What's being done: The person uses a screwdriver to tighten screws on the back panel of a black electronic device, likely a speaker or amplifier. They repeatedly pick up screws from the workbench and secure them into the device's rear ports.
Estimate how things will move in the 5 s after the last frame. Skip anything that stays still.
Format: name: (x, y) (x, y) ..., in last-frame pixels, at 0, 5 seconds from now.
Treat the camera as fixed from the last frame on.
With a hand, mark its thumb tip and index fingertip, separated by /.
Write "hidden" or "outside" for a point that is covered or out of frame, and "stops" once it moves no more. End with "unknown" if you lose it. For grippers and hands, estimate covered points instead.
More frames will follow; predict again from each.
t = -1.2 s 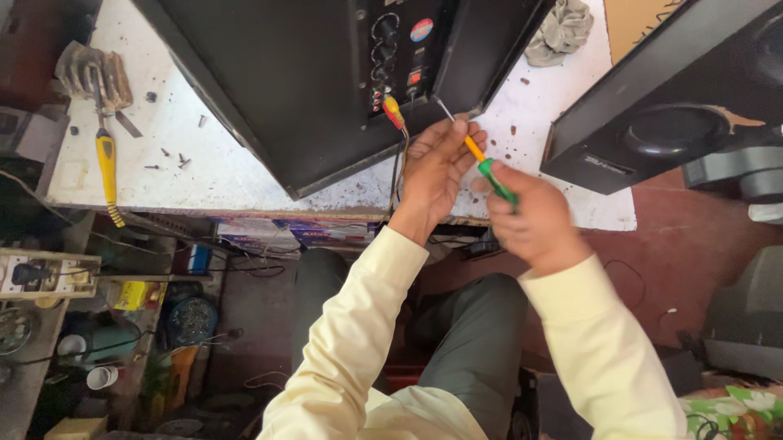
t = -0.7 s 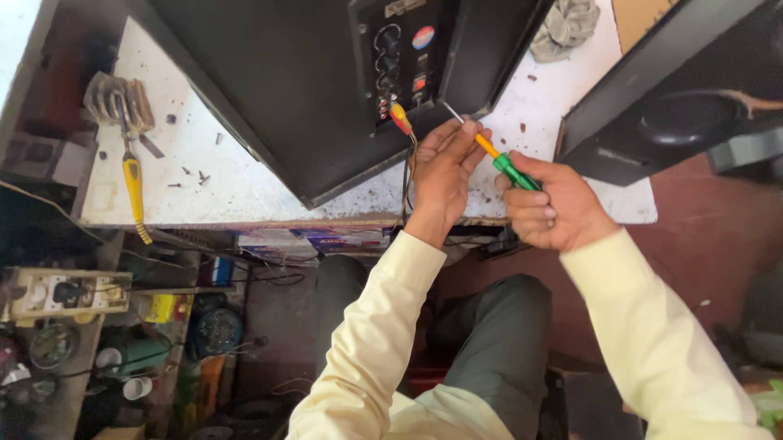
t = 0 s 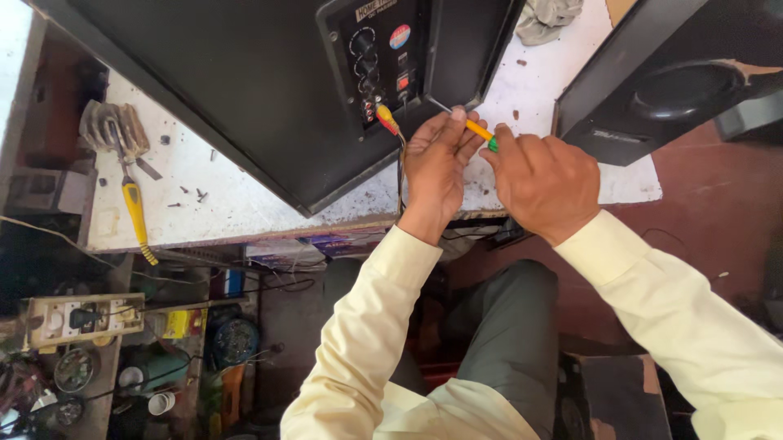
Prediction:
green and yellow screwdriver: (486, 134) (460, 172)
right hand: (488, 151)/(502, 137) (477, 168)/(457, 184)

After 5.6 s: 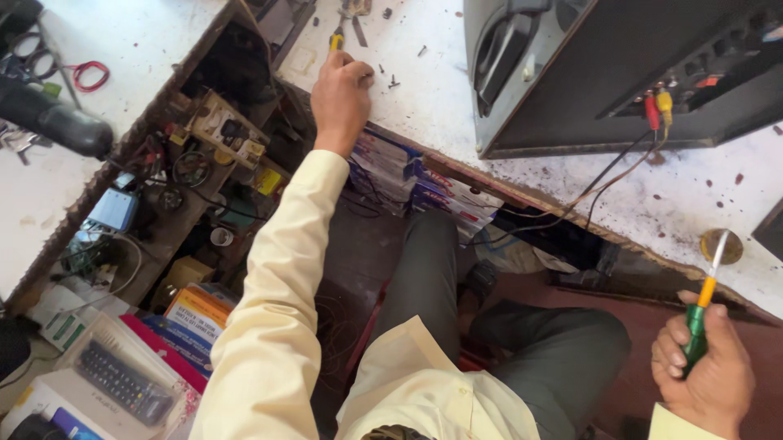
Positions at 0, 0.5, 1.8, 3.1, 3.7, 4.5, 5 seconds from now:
green and yellow screwdriver: (706, 297) (594, 293) outside outside outside outside outside
small dark screw: (368, 79) (494, 190) outside outside outside outside outside
left hand: (365, 82)/(367, 74) (486, 184)/(488, 174) (776, 38)/outside outside outside outside outside
right hand: (723, 311)/(687, 306) (603, 318)/(614, 289) outside outside outside outside outside

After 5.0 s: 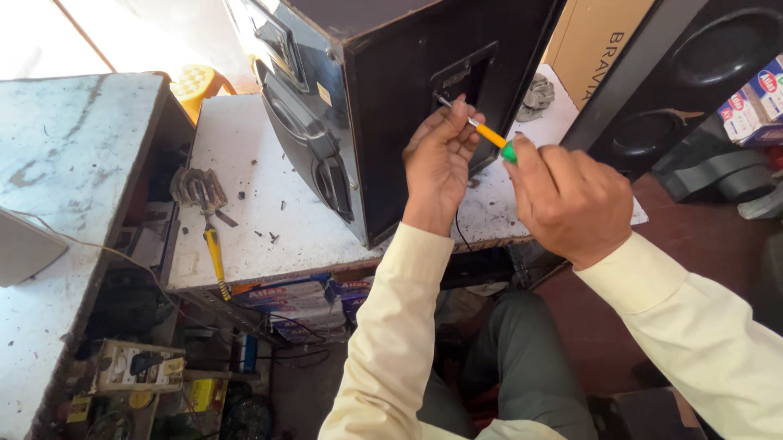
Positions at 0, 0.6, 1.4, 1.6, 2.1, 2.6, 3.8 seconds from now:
green and yellow screwdriver: (498, 141) (496, 141) (504, 141) (521, 130) (515, 139) stops
black subwoofer with control panel: (391, 110) (391, 110) (402, 107) (408, 110) (399, 118) (387, 120) (379, 120)
small dark screw: (437, 95) (440, 88) (443, 94) (457, 90) (456, 93) (454, 97) (450, 99)
left hand: (459, 102)/(460, 99) (465, 110)/(465, 109) outside outside/(289, 5) outside/(275, 13) (225, 5)/(235, 20) outside/(233, 5)
right hand: (510, 148)/(531, 142) (503, 147)/(504, 163) (519, 145)/(505, 163) (532, 141)/(538, 127) (526, 141)/(521, 145) (522, 141)/(510, 161) (524, 143)/(511, 161)

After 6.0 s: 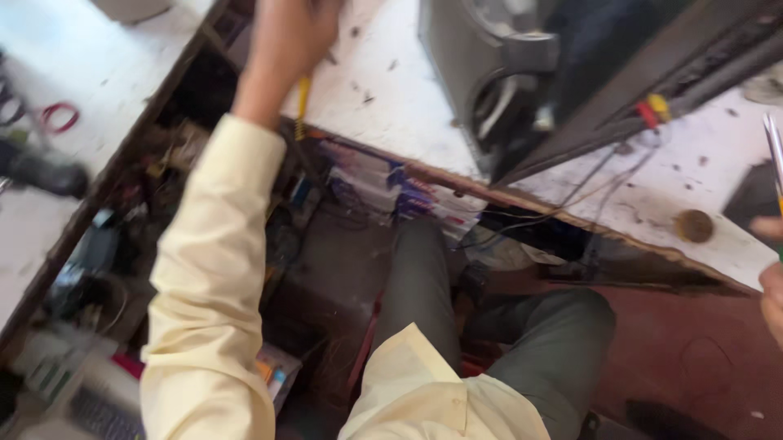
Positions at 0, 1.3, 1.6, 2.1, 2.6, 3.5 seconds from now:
green and yellow screwdriver: (779, 202) (643, 331) (665, 337) (674, 308) (710, 253) (760, 193)
small dark screw: hidden (610, 259) (644, 273) (653, 245) (669, 161) (705, 104)
left hand: (335, 34)/(342, 29) (602, 254)/(607, 250) (644, 263)/(644, 261) (650, 240)/(650, 237) (653, 170)/(676, 166) (690, 135)/(711, 128)
right hand: (749, 212)/(695, 243) (645, 355)/(649, 329) (692, 358)/(667, 337) (692, 330)/(683, 306) (706, 271)/(728, 252) (757, 224)/(778, 201)

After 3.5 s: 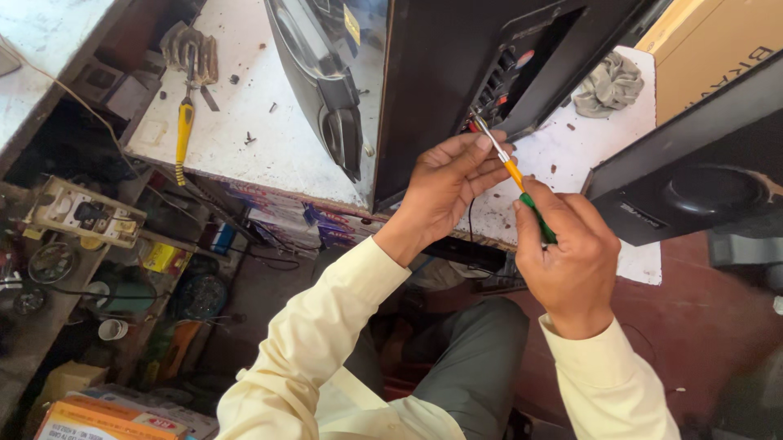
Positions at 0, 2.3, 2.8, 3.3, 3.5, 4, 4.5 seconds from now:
green and yellow screwdriver: (517, 180) (523, 167) (521, 164) (518, 177) (531, 171) (515, 168) (521, 163)
left hand: (480, 141)/(499, 134) (492, 121)/(496, 117) (491, 116)/(495, 116) (488, 118)/(497, 118) (483, 112)/(494, 114) (467, 113)/(476, 115) (477, 111)/(484, 114)
right hand: (524, 206)/(529, 184) (528, 197)/(558, 167) (521, 193)/(549, 168) (557, 163)/(527, 189) (521, 196)/(529, 198) (524, 199)/(547, 182) (522, 203)/(552, 186)

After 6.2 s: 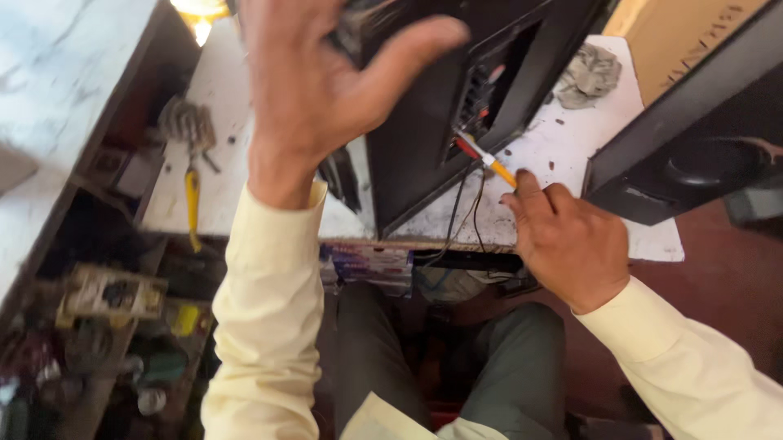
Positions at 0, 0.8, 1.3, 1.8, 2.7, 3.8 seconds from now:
green and yellow screwdriver: (508, 177) (503, 191) (547, 265) (551, 286) (601, 299) (662, 224)
small dark screw: (235, 205) (235, 205) (235, 205) (277, 220) (586, 238) (651, 157)
left hand: (449, 38)/outside (282, 75)/(252, 76) (244, 207)/(234, 203) (279, 217)/(271, 223) (545, 227)/(556, 231) (585, 160)/(587, 156)
right hand: (511, 202)/(524, 175) (513, 216)/(521, 196) (551, 278)/(546, 266) (554, 303)/(547, 289) (614, 318)/(603, 296) (660, 236)/(669, 215)

